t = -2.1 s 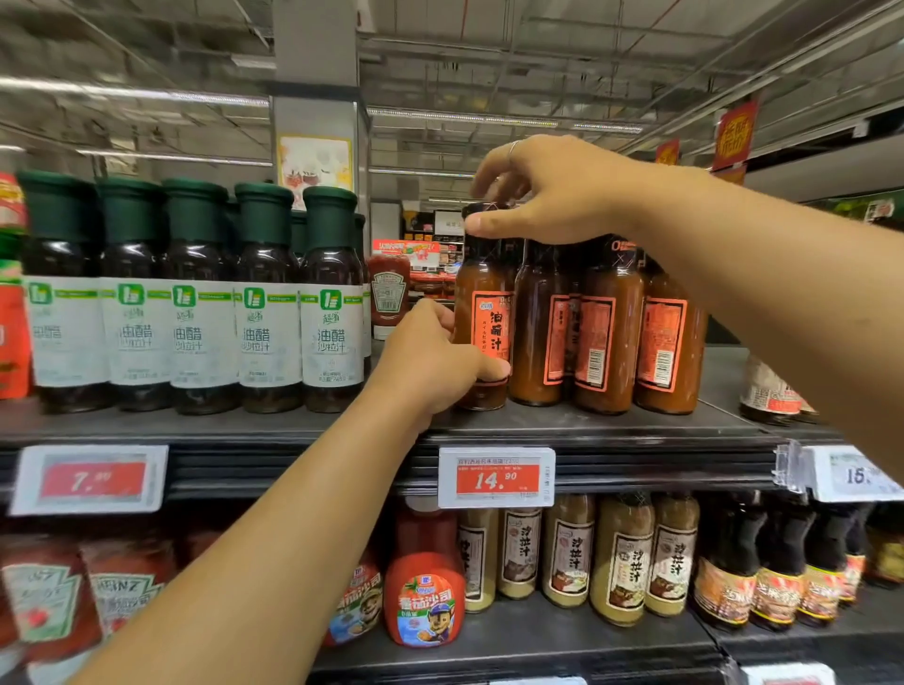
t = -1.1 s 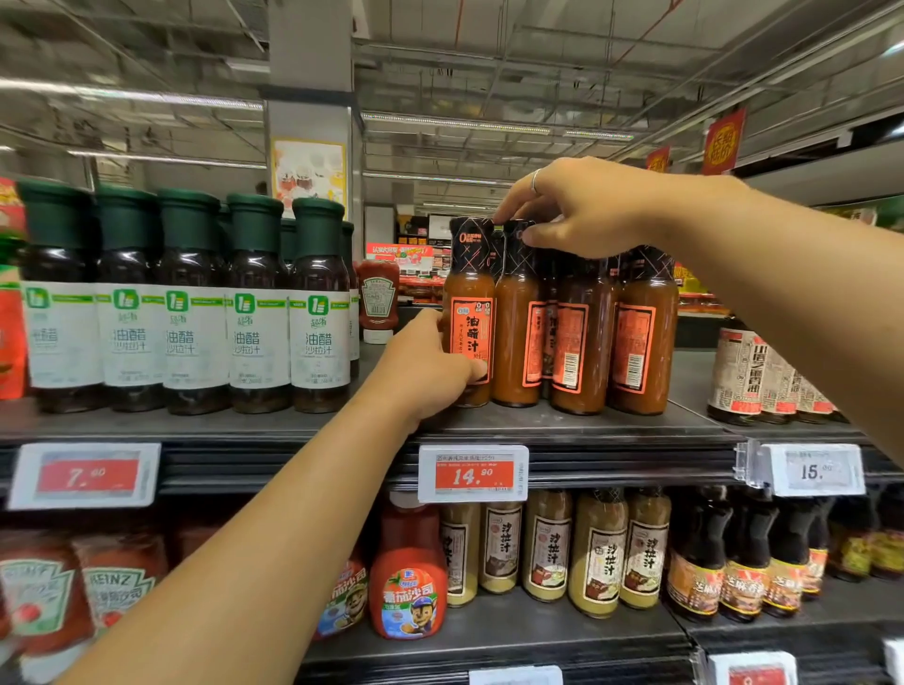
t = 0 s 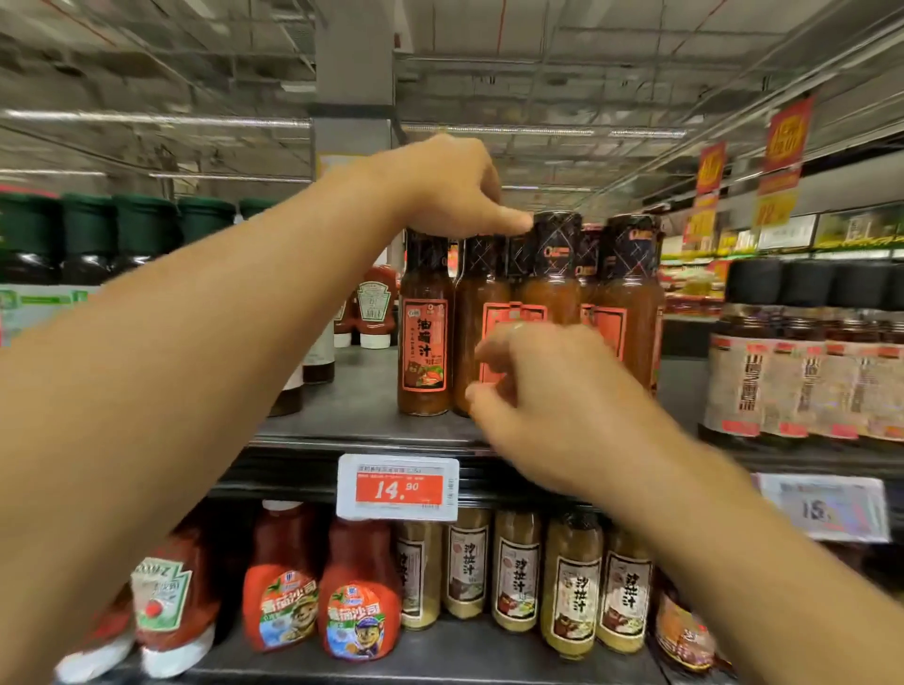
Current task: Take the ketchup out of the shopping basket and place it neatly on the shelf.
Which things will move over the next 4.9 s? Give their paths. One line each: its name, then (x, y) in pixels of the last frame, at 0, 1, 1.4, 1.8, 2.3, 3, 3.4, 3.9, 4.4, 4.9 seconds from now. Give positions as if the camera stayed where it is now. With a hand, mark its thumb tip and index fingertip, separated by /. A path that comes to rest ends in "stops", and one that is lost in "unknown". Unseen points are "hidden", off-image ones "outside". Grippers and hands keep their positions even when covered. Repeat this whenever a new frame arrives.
orange-label vinaigrette bottle: (425, 321) (425, 321) (425, 321) (413, 318) stops
orange-label vinaigrette bottle: (551, 301) (551, 301) (551, 301) (551, 301) (551, 301) (551, 301) (550, 321) (542, 319) (535, 318) (532, 319)
left hand: (536, 219)/(496, 215) (501, 234)/(494, 224) (454, 232)/(503, 219) (438, 250)/(449, 239) (442, 240)/(458, 219) (510, 141)/(523, 117) (530, 240)/(580, 215) (570, 226)/(570, 219) (558, 228)/(572, 216) (563, 232)/(539, 219)
right hand: (468, 379)/(475, 365) (453, 372)/(477, 358) (458, 359)/(490, 330) (445, 358)/(486, 338) (436, 361)/(490, 331) (568, 318)/(588, 325) (505, 376)/(580, 336) (512, 375)/(557, 348) (493, 383)/(554, 337) (491, 389)/(552, 326)

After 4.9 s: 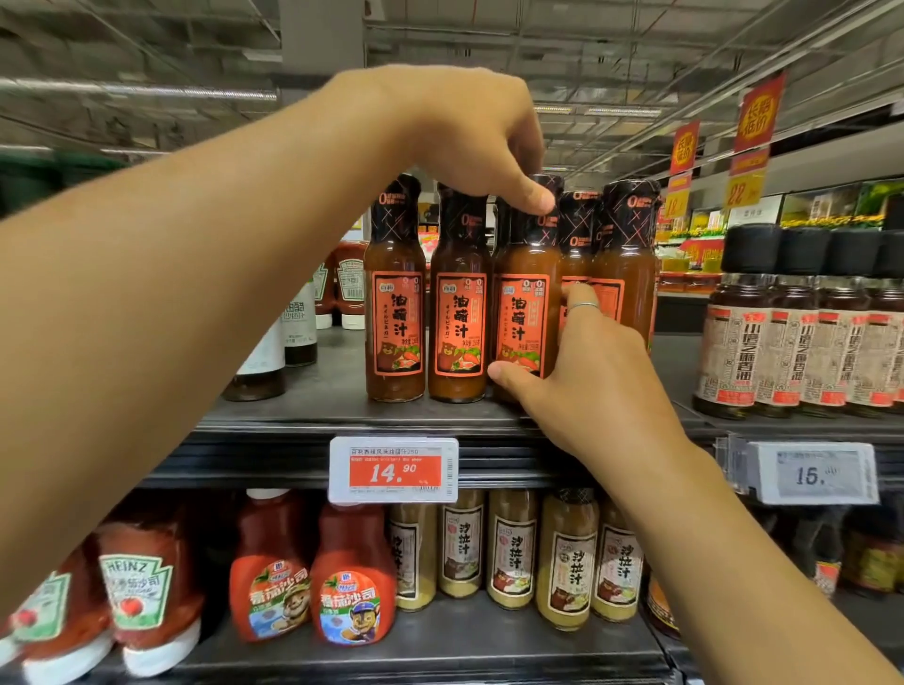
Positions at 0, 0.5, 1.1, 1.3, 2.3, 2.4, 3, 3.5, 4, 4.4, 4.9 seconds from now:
orange-label vinaigrette bottle: (395, 292) (395, 292) (403, 292) (412, 291) (416, 295) (416, 295) (421, 297) (429, 300) (428, 293) (435, 304) (435, 304)
orange-label vinaigrette bottle: (459, 294) (459, 294) (459, 294) (459, 294) (473, 293) (472, 292) (491, 287) (492, 291) stops
orange-label vinaigrette bottle: (528, 292) (529, 291) (526, 292) (532, 292) (532, 292) (530, 290) (556, 291) stops
orange-label vinaigrette bottle: (626, 285) (626, 285) (626, 285) (624, 292) (633, 265) (633, 265) (633, 265) (633, 265) (633, 265) (633, 265) (631, 297)
left hand: (563, 198)/(534, 186) (422, 247)/(347, 177) (440, 347)/(416, 292) (434, 353)/(425, 295) (517, 205)/(489, 198) (506, 203)/(487, 203) (516, 191)/(526, 185) (519, 201)/(522, 187) (430, 274)/(455, 178) (482, 224)/(467, 137) (644, 164)/(659, 126)
right hand: (488, 366)/(549, 300) (503, 357)/(544, 296) (528, 340)/(558, 290) (596, 322)/(657, 272) (487, 316)/(571, 259) (480, 337)/(565, 270) (515, 341)/(585, 286) (513, 339)/(577, 289) (520, 338)/(578, 291) (526, 330)/(583, 295) (580, 356)/(643, 312)

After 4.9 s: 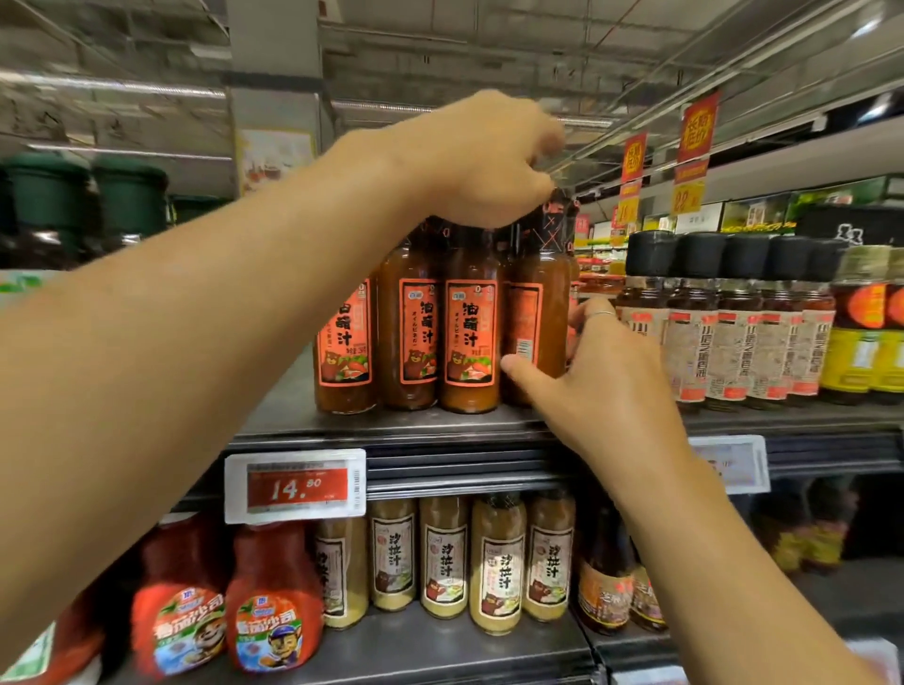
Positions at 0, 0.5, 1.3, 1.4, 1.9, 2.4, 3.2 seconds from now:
left hand: (551, 171)/(567, 134) (589, 189)/(545, 184) (583, 208)/(537, 185) (580, 208)/(532, 192) (440, 164)/(397, 85) (393, 314)/(357, 281) (373, 359)/(343, 296)
right hand: (500, 360)/(562, 315) (497, 372)/(555, 328) (499, 374)/(552, 309) (499, 375)/(550, 310) (501, 373)/(546, 316) (501, 371)/(539, 327) (503, 373)/(537, 328)

